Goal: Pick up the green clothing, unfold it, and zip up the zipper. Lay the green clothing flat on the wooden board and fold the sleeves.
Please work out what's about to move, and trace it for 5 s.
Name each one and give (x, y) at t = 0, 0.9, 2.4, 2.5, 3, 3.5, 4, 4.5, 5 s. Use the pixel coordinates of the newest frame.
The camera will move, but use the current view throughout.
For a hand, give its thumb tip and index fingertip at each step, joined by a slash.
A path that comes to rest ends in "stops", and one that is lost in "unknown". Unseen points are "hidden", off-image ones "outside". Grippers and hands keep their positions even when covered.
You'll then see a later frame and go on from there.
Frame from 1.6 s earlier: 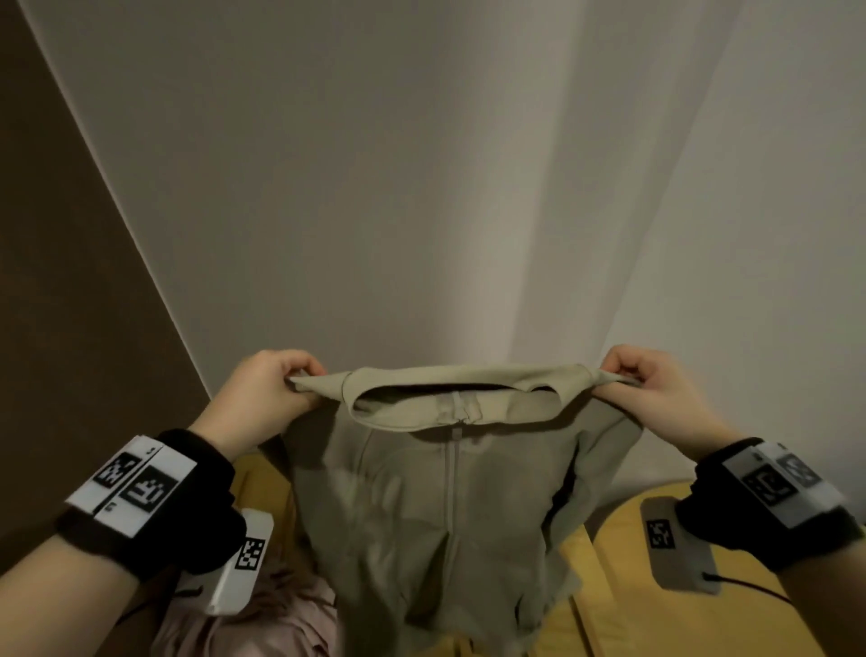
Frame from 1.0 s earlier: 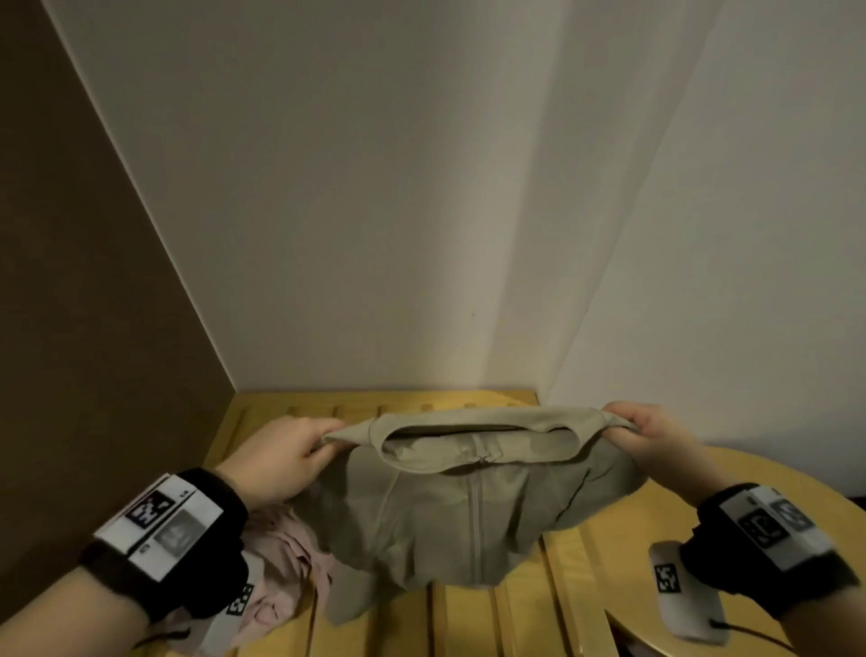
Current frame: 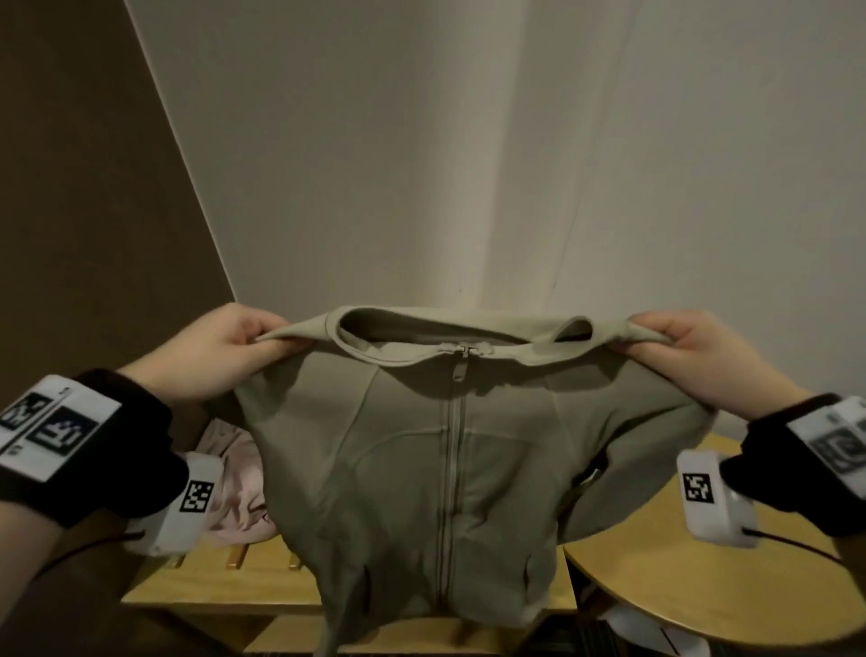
green zip-up jacket: (451, 494) (441, 513) (422, 448) (422, 451) (419, 452) (420, 454) (415, 446) (408, 431) (412, 442)
left hand: (305, 341)/(316, 354) (327, 391)/(312, 413) (309, 473)/(303, 479) (308, 475)/(304, 479) (311, 480)/(308, 480) (311, 454)/(321, 485) (284, 435)/(285, 442) (267, 411)/(254, 409) (255, 386)/(257, 398)
right hand: (610, 347)/(611, 366) (542, 381)/(557, 393) (479, 492)/(480, 453) (477, 497)/(471, 457) (457, 490)/(441, 456) (446, 495)/(440, 466) (449, 494)/(440, 464) (447, 497)/(441, 465) (455, 497)/(442, 468)

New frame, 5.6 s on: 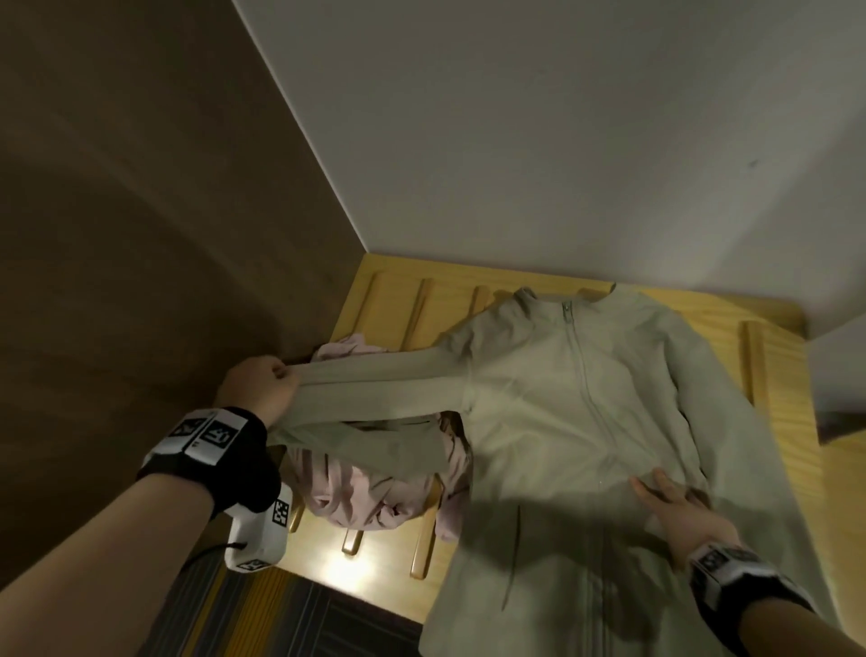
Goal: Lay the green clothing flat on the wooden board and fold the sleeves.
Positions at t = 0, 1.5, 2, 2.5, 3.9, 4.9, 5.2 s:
left hand: (287, 366)/(286, 378) (312, 362)/(309, 343) (263, 372)/(246, 392) (270, 439)/(255, 437) (302, 520)/(280, 539) (270, 476)/(270, 476) (268, 518)/(268, 498)

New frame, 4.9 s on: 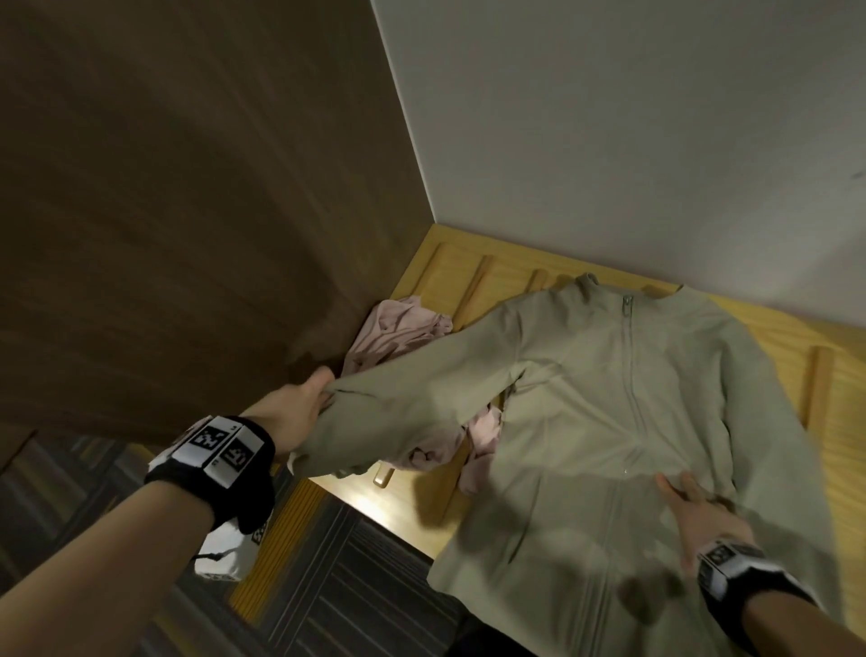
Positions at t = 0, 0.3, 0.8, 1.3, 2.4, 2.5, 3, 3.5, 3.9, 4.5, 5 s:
left hand: (331, 395)/(330, 396) (323, 430)/(325, 414) (321, 364)/(320, 382) (313, 377)/(305, 378) (281, 412)/(268, 416) (273, 400)/(263, 412) (298, 375)/(275, 403) (289, 391)/(274, 411) (305, 427)/(293, 419) (283, 406)/(285, 425) (359, 401)/(356, 370)
right hand: (682, 530)/(656, 465) (678, 531)/(656, 465) (690, 528)/(657, 463) (687, 524)/(655, 464) (690, 527)/(654, 464) (693, 526)/(655, 464) (688, 531)/(654, 465) (681, 524)/(654, 465) (676, 529)/(655, 464) (684, 525)/(656, 463) (679, 556)/(691, 478)

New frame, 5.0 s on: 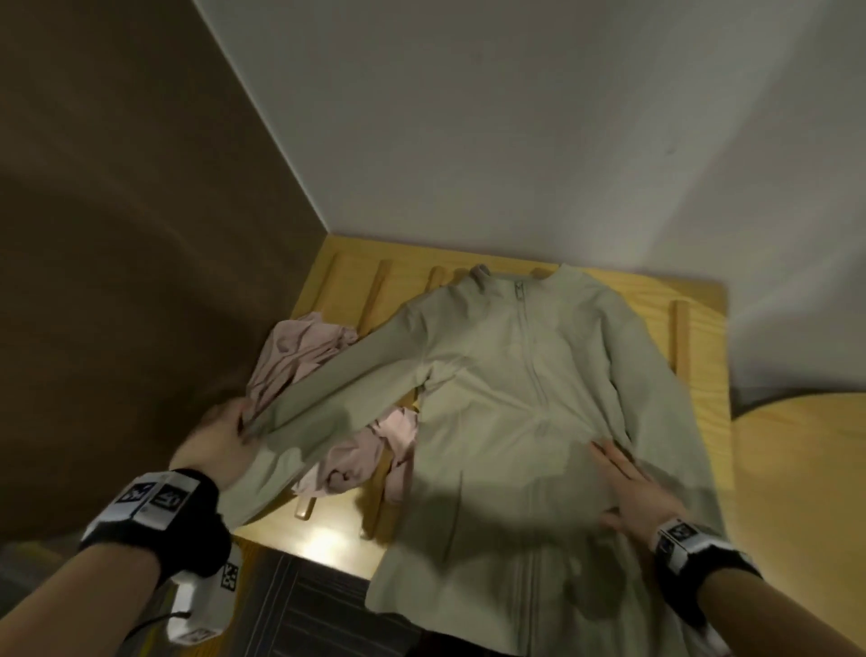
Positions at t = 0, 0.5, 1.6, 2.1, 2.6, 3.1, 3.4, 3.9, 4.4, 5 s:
green zip-up jacket: (534, 440) (526, 452) (526, 460) (545, 464) (583, 473) (558, 464) (543, 455) (536, 446) (536, 440) (545, 429)
left hand: (257, 434)/(252, 401) (511, 489)/(530, 450) (559, 543)/(572, 497) (608, 538)/(627, 493) (713, 525)/(687, 451) (568, 435)/(567, 432) (513, 369)/(502, 365) (434, 338)/(428, 345) (439, 345)/(431, 343) (411, 354)/(400, 357)
right hand: (591, 513)/(592, 438) (700, 554)/(708, 541) outside outside (745, 466)/(727, 406) (616, 455)/(599, 390) (644, 431)/(654, 388) (621, 437)/(631, 434) (617, 410)/(634, 411) (683, 385)/(681, 390)

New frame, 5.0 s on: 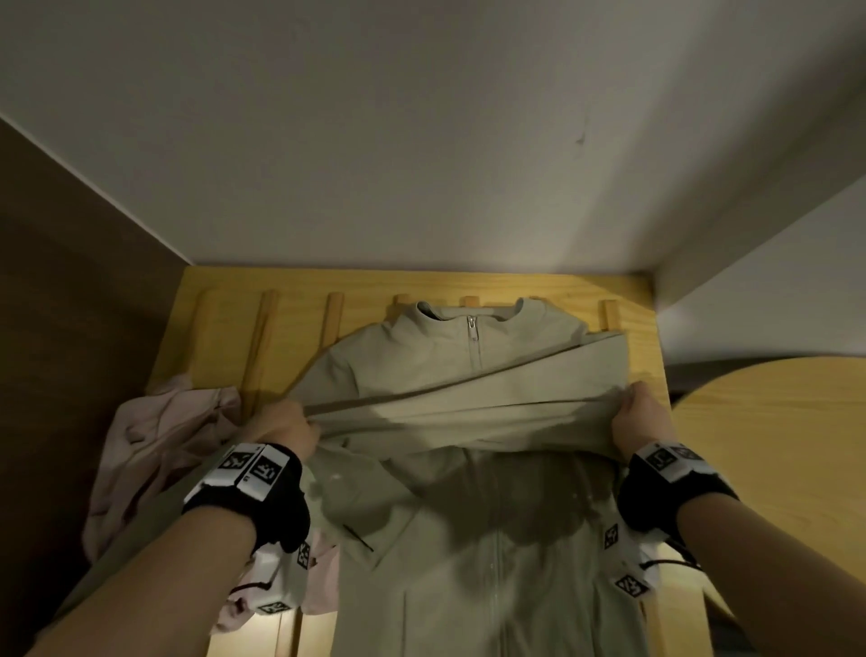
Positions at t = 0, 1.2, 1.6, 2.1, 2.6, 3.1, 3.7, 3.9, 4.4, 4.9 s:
green zip-up jacket: (484, 481) (505, 480) (506, 485) (505, 492) (495, 495) (499, 483) (500, 480) (499, 479) (505, 478) (506, 475)
left hand: (311, 417)/(299, 419) (288, 416)/(295, 393) (260, 423)/(302, 426) (269, 444)/(260, 437) (320, 417)/(337, 409) (358, 426)/(349, 375) (344, 458)/(363, 428) (372, 437)/(363, 423) (385, 419)/(380, 423) (394, 402)/(383, 413)
right hand: (625, 399)/(622, 403) (517, 452)/(511, 409) (517, 464)/(498, 429) (512, 476)/(495, 438) (391, 447)/(408, 404) (473, 394)/(482, 401) (502, 403)/(508, 384) (501, 421)/(507, 410) (589, 397)/(619, 361) (584, 381)/(605, 384)

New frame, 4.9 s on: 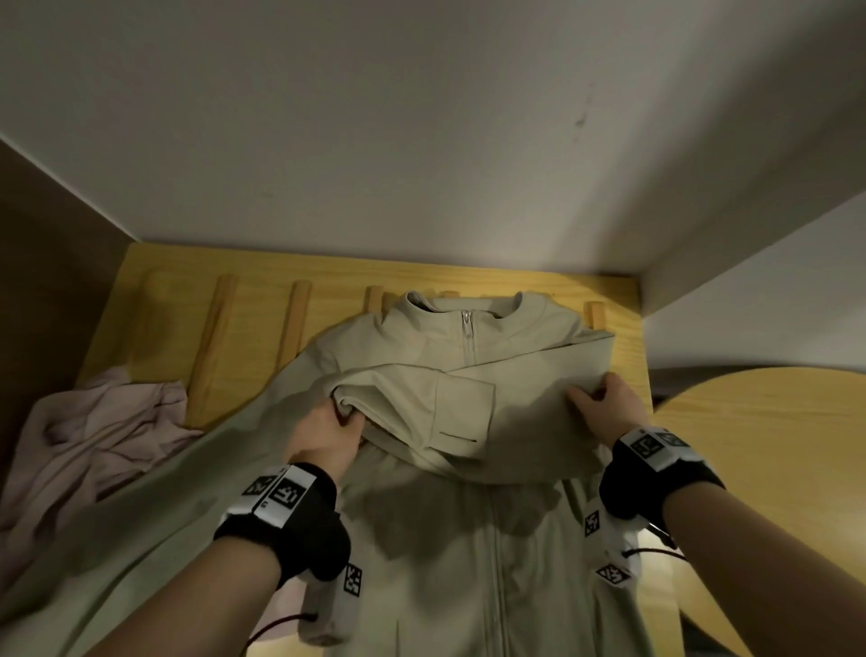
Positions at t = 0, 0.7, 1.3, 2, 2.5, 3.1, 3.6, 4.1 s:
green zip-up jacket: (480, 485) (482, 483) (480, 481) (480, 481) (481, 482) (485, 442) stops
left hand: (362, 405)/(349, 416) (341, 448)/(361, 409) (356, 438)/(341, 374) (339, 422)/(300, 371) (348, 376)/(318, 357) (356, 293)/(339, 291) (338, 396)/(333, 346) (248, 483)/(244, 411)
right hand: (566, 387)/(587, 391) (579, 377)/(598, 367) (574, 378)/(610, 330) (520, 384)/(546, 337) (574, 372)/(582, 372) (608, 337)/(622, 335) (500, 420)/(507, 371) (447, 468)/(455, 412)

